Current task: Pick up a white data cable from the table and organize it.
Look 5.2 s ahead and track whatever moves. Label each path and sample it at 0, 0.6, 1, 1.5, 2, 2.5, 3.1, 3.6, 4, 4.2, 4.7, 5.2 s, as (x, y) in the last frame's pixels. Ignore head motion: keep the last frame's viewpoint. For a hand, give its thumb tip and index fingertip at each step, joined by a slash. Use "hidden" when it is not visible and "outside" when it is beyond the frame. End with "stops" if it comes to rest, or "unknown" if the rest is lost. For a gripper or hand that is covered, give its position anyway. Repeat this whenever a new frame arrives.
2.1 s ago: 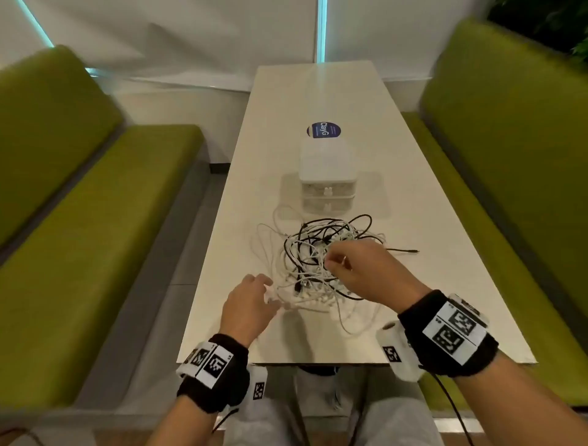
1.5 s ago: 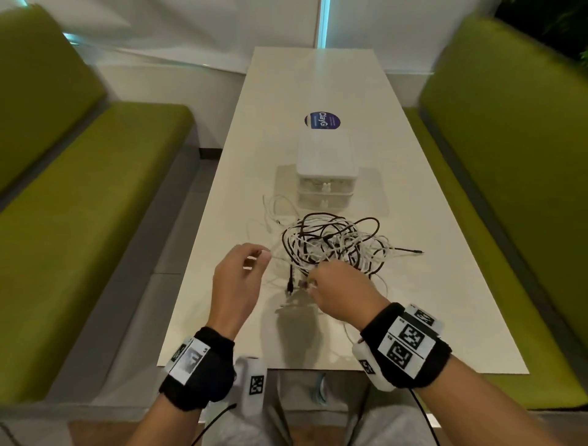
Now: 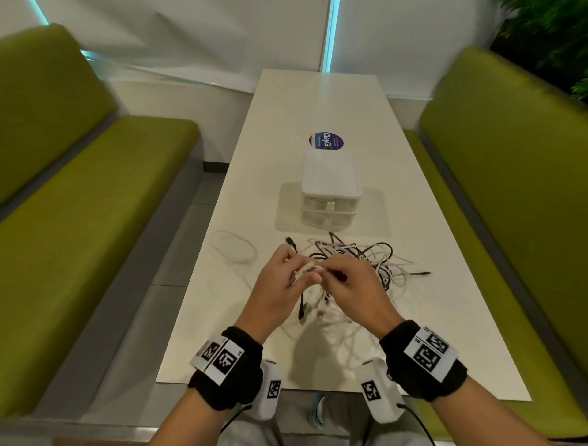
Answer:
tangled pile of black and white cables: (356, 260) (356, 263) (357, 259) (357, 265) (363, 260) (363, 265) (360, 262) (369, 265) (365, 266) stops
white data cable: (308, 268) (290, 274) (276, 235) (302, 289) (282, 255) (271, 278) (230, 286) (221, 290) (274, 273) (220, 284) (220, 288) (214, 289)
left hand: (322, 272)/(320, 264) (280, 250)/(280, 275) (233, 229)/(260, 231) (289, 291)/(297, 289) (259, 249)/(269, 265) (239, 271)/(251, 280) (293, 289)/(307, 269) (279, 245)/(286, 264) (253, 264)/(268, 263) (279, 273)/(295, 248) (279, 255)/(285, 272) (271, 266)/(279, 240)
right hand: (316, 269)/(314, 285) (300, 282)/(320, 301) (311, 265)/(330, 287) (302, 290)/(325, 301) (309, 265)/(316, 274) (314, 298)/(312, 296) (315, 293)/(315, 299) (319, 281)/(317, 276) (317, 283)/(318, 291) (315, 286)/(315, 295) (322, 284)/(320, 283) (324, 278)/(324, 289)

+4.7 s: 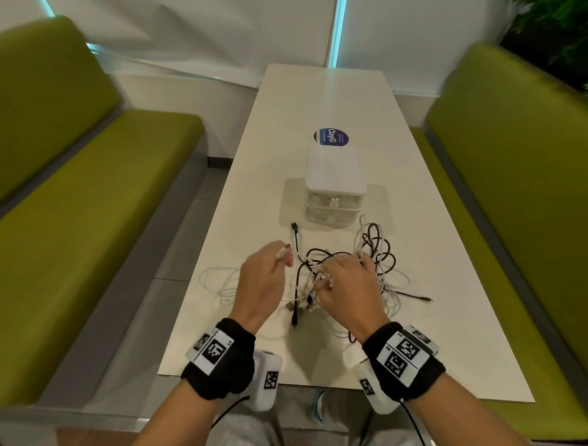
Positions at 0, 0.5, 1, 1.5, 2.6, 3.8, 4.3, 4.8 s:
tangled pile of black and white cables: (370, 261) (368, 262) (369, 260) (319, 256) (340, 263) (328, 269) (336, 266) (344, 273)
white data cable: (222, 282) (217, 283) (228, 281) (220, 279) (237, 275) (314, 200) (326, 197) (312, 189)
left hand: (282, 250)/(288, 268) (274, 262)/(282, 235) (299, 262)/(305, 272) (282, 217)/(291, 239) (334, 227)/(310, 247) (302, 179)/(303, 194) (305, 203)/(325, 179) (350, 259)/(342, 240)
right hand: (325, 281)/(323, 279) (327, 275)/(326, 286) (321, 272)/(320, 281) (331, 255)/(314, 241) (362, 250)/(350, 243) (359, 251)/(347, 244) (347, 239)/(355, 257) (342, 238)/(342, 252)

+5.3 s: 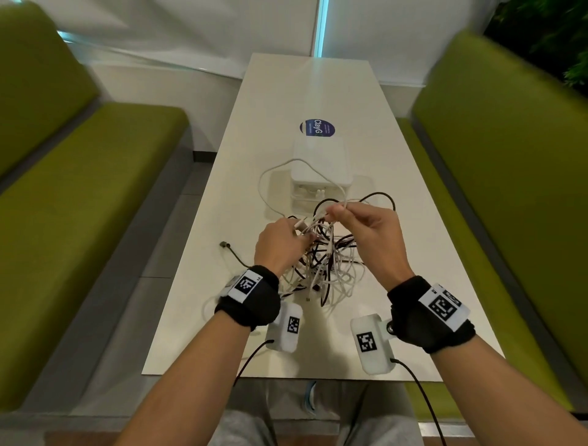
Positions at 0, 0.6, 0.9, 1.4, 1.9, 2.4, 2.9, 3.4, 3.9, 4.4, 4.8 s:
tangled pile of black and white cables: (325, 257) (329, 272) (326, 276) (324, 274) (322, 274) (320, 260) (315, 257) (318, 272) (314, 266) (317, 280) (308, 285)
white data cable: (292, 162) (305, 164) (302, 166) (290, 206) (284, 187) (271, 161) (262, 175) (270, 213) (256, 214) (267, 230) (261, 215)
left hand: (314, 232)/(311, 238) (328, 239)/(332, 231) (335, 243)/(334, 246) (311, 231)/(315, 238) (305, 211)/(309, 221) (309, 187)/(307, 199) (298, 188)/(296, 194) (328, 234)/(320, 235) (303, 218)/(295, 225) (327, 243)/(322, 245) (301, 223)/(301, 232)
right hand: (337, 208)/(329, 215) (331, 202)/(323, 214) (324, 214)/(320, 201) (328, 238)/(325, 252) (316, 250)/(318, 260) (317, 241)/(316, 222) (317, 233)/(313, 235) (331, 244)/(329, 241) (315, 243)/(320, 223) (332, 255)/(317, 261) (306, 253)/(300, 250)

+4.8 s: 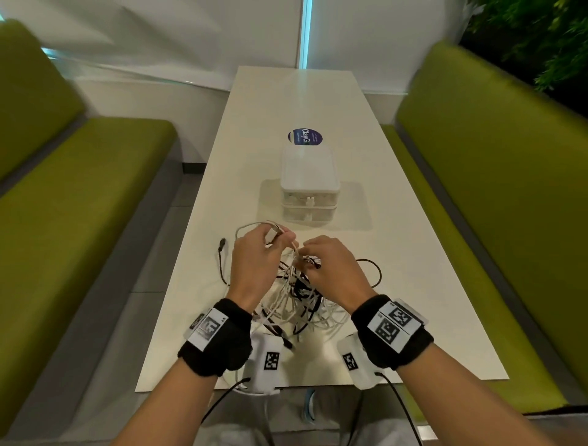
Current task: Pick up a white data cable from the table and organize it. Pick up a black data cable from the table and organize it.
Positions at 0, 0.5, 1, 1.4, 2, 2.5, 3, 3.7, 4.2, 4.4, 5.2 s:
tangled pile of black and white cables: (301, 292) (305, 288) (313, 263) (334, 258) (334, 258) (334, 258) (334, 258) (334, 258) (334, 258) (334, 258) (340, 260)
white data cable: (253, 224) (188, 230) (138, 211) (158, 252) (171, 245) (192, 228) (164, 300) (177, 301) (177, 308) (174, 303) (170, 210)
black data cable: (221, 267) (221, 267) (221, 267) (213, 244) (223, 258) (227, 251) (246, 266) (252, 263) (255, 254) (272, 264) (259, 231)
left hand: (292, 230)/(292, 239) (187, 201)/(190, 209) (101, 176)/(108, 179) (152, 237)/(151, 258) (178, 232)/(189, 261) (199, 213)/(238, 240) (237, 221)/(278, 247) (229, 222)/(280, 241) (251, 222)/(277, 259) (270, 244)/(272, 277) (187, 178)/(239, 212)
right hand: (298, 260)/(292, 257) (293, 273)/(289, 255) (316, 241)/(316, 230) (220, 258)/(218, 254) (245, 260)/(241, 264) (241, 265)/(237, 264) (253, 277)/(254, 276) (250, 270)/(251, 274) (269, 257)/(268, 266) (267, 268)/(274, 274) (283, 259)/(293, 274)

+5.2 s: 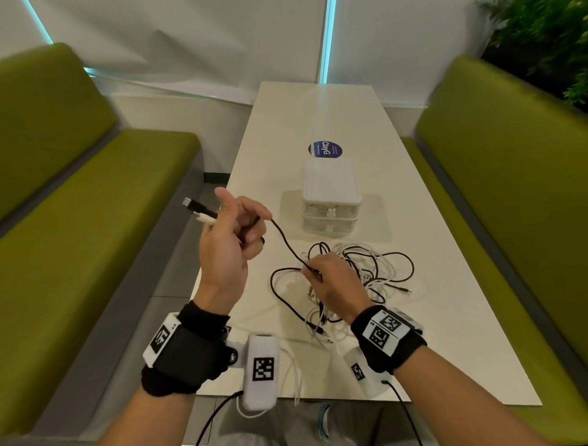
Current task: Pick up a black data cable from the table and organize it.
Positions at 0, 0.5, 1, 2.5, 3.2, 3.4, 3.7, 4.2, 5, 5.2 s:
tangled pile of black and white cables: (360, 272) (361, 274) (363, 273) (319, 287) (319, 269) (315, 273) (316, 274) (321, 285) (310, 279) (313, 280)
white data cable: (206, 219) (194, 299) (210, 298) (208, 307) (199, 304) (192, 305) (191, 309) (221, 281) (201, 297) (202, 300)
black data cable: (285, 241) (278, 255) (301, 274) (298, 245) (287, 234) (268, 243) (263, 239) (235, 205) (243, 269) (242, 271)
left hand: (222, 189)/(270, 222) (246, 237)/(258, 247) (292, 275)/(300, 273) (268, 229)/(282, 253) (255, 232)/(268, 245) (228, 234)/(244, 251) (214, 224)/(234, 243) (292, 257)/(309, 211) (276, 270)/(293, 264) (278, 276)/(297, 269)
right hand: (305, 269)/(315, 285) (308, 266)/(321, 284) (319, 284)/(309, 287) (323, 266)/(316, 259) (334, 251)/(332, 247) (327, 263)/(326, 262) (328, 262)/(329, 258) (327, 267)/(328, 270) (319, 277)/(316, 255) (323, 277)/(326, 252)

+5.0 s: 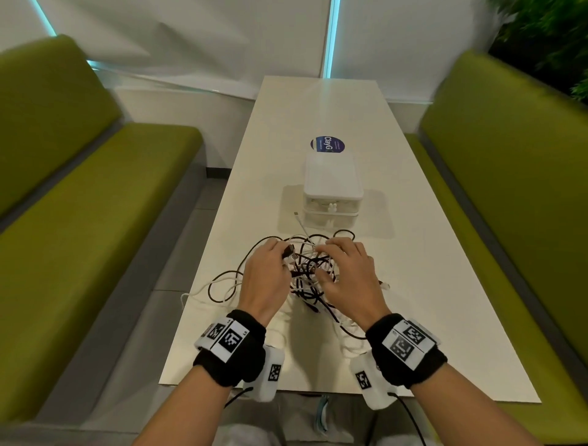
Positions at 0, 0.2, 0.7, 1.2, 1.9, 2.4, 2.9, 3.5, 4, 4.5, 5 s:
tangled pile of black and white cables: (311, 274) (313, 275) (320, 284) (307, 289) (305, 294) (303, 296) (308, 292) (311, 260) (309, 265) (311, 300) (301, 296)
black data cable: (243, 262) (242, 264) (222, 270) (222, 275) (295, 243) (301, 242) (249, 250) (260, 239) (297, 195) (268, 244) (254, 217)
left hand: (275, 264)/(292, 257) (277, 269)/(296, 263) (270, 258)/(292, 248) (274, 266)/(299, 259) (265, 258)/(290, 251) (277, 238)/(293, 243) (288, 275)/(306, 246) (282, 268)/(295, 252) (282, 241)/(299, 240) (295, 260)/(316, 246) (300, 230)/(303, 244)
right hand: (319, 271)/(315, 249) (322, 272)/(326, 246) (321, 254)/(316, 253) (316, 256)/(315, 260) (321, 273)/(309, 246) (305, 269)/(306, 269) (312, 248)/(315, 253) (321, 237)/(326, 244) (326, 230)/(330, 236) (316, 255)/(309, 240) (301, 280)/(309, 272)

